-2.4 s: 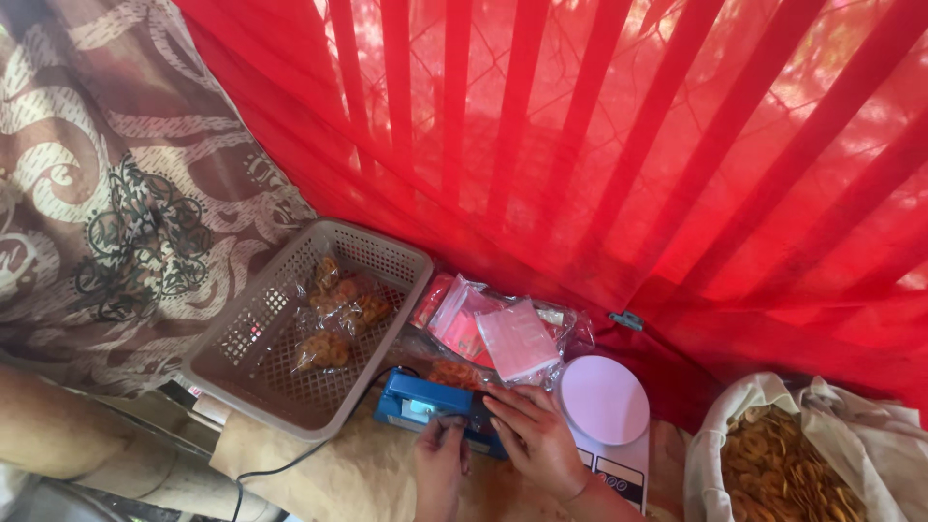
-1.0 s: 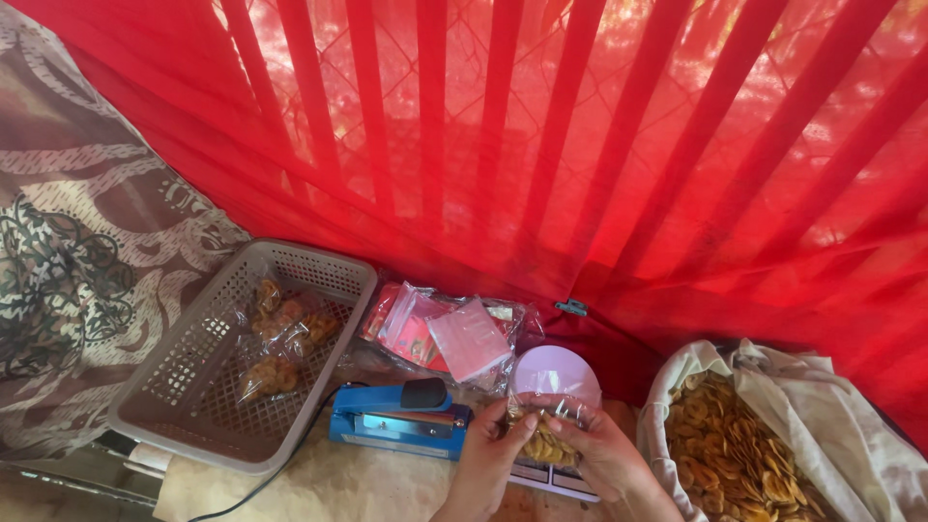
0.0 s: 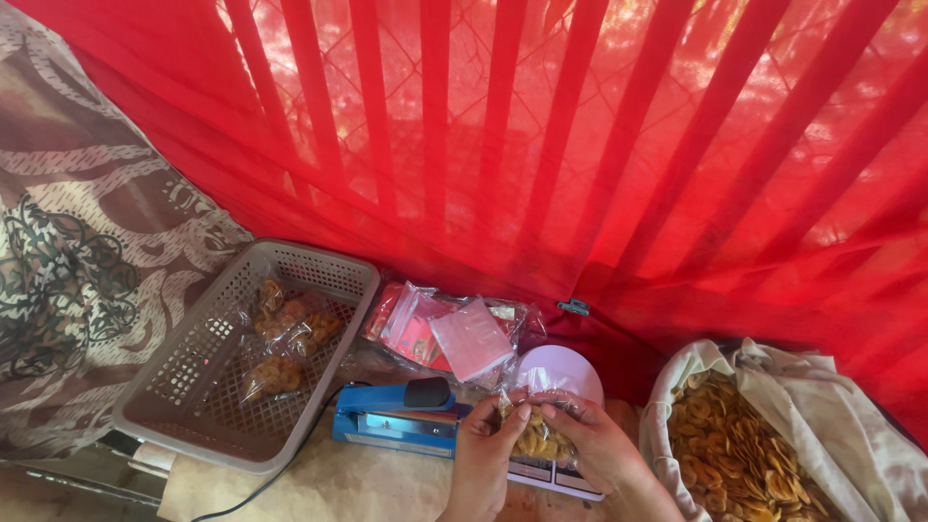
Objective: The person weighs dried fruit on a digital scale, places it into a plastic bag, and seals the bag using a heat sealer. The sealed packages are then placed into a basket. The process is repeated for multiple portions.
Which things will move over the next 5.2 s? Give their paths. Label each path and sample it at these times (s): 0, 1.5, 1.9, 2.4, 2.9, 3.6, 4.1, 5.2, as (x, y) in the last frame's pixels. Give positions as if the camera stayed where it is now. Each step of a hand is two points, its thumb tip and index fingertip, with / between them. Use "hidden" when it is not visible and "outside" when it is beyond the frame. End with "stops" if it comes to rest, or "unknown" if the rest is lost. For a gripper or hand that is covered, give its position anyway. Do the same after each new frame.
clear plastic bag filled with dried fruit: (539, 426) (542, 419) (545, 417) (556, 399) (556, 404) (554, 408) (293, 299) (278, 333)
left hand: (524, 410)/(527, 395) (512, 405)/(518, 398) (512, 378)/(519, 382) (552, 398)/(553, 384) (550, 395)/(550, 385) (533, 387)/(542, 381) (263, 279)/(258, 277) (492, 387)/(486, 366)
right hand: (550, 408)/(530, 401) (554, 384)/(538, 397) (577, 364)/(552, 380) (566, 398)/(554, 389) (568, 397)/(552, 392) (568, 400)/(555, 394) (540, 392)/(534, 381) (502, 378)/(497, 365)

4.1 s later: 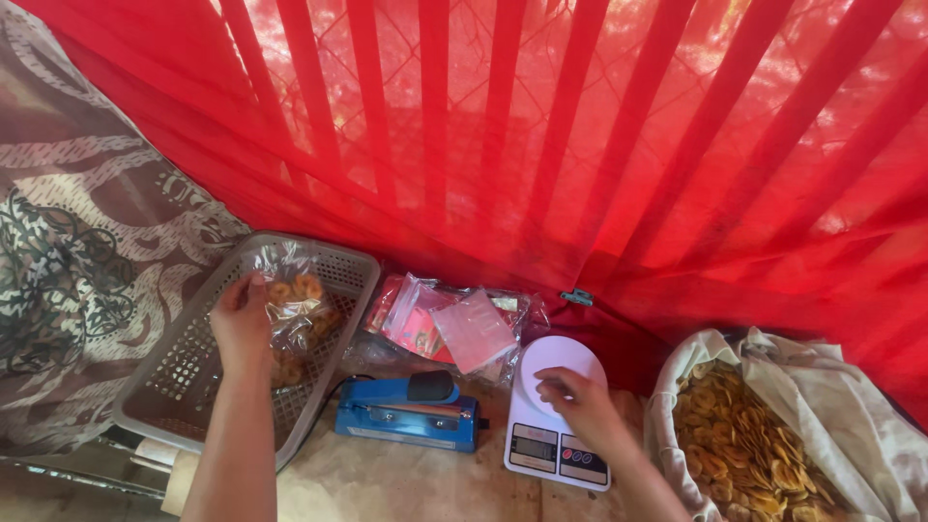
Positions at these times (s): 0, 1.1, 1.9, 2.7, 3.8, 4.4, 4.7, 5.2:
clear plastic bag filled with dried fruit: (291, 294) (282, 328) stops
small clear plastic bag: hidden hidden (518, 365) (561, 405) (623, 403) (657, 438) (688, 470) (696, 455)
handful of dried fruit slices: hidden hidden hidden hidden hidden (724, 452) (709, 428) (724, 427)
left hand: (261, 275)/(256, 272) (494, 384)/(488, 362) (517, 378)/(516, 346) (566, 392)/(555, 395) (620, 407)/(631, 395) (645, 444)/(664, 437) (696, 441)/(700, 428) (691, 447)/(706, 428)
right hand: (543, 388)/(537, 377) (505, 374)/(499, 362) (535, 367)/(528, 355) (554, 419)/(574, 397) (729, 487)/(728, 476) (727, 469)/(719, 441) (715, 445)/(704, 414) (742, 433)/(730, 417)

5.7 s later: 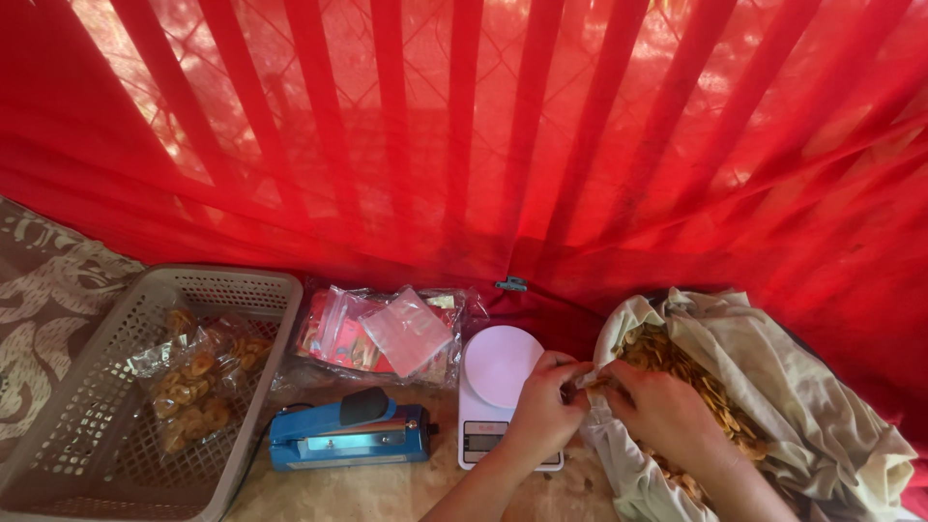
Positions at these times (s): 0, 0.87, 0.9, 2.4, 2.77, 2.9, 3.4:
small clear plastic bag: (592, 396) (589, 392) (588, 392) (633, 414) (633, 415) (623, 409) (584, 389)
handful of dried fruit slices: hidden hidden hidden (655, 398) (647, 394) (640, 390) (606, 353)
left hand: (583, 396)/(592, 368) (577, 394)/(584, 361) (577, 394)/(584, 361) (631, 387)/(629, 381) (630, 399)/(629, 386) (617, 398)/(621, 380) (576, 372)/(579, 362)
right hand: (606, 392)/(605, 377) (676, 456)/(673, 445) (674, 456)/(674, 444) (682, 400)/(660, 383) (648, 396)/(642, 391) (643, 391)/(638, 386) (616, 351)/(598, 333)

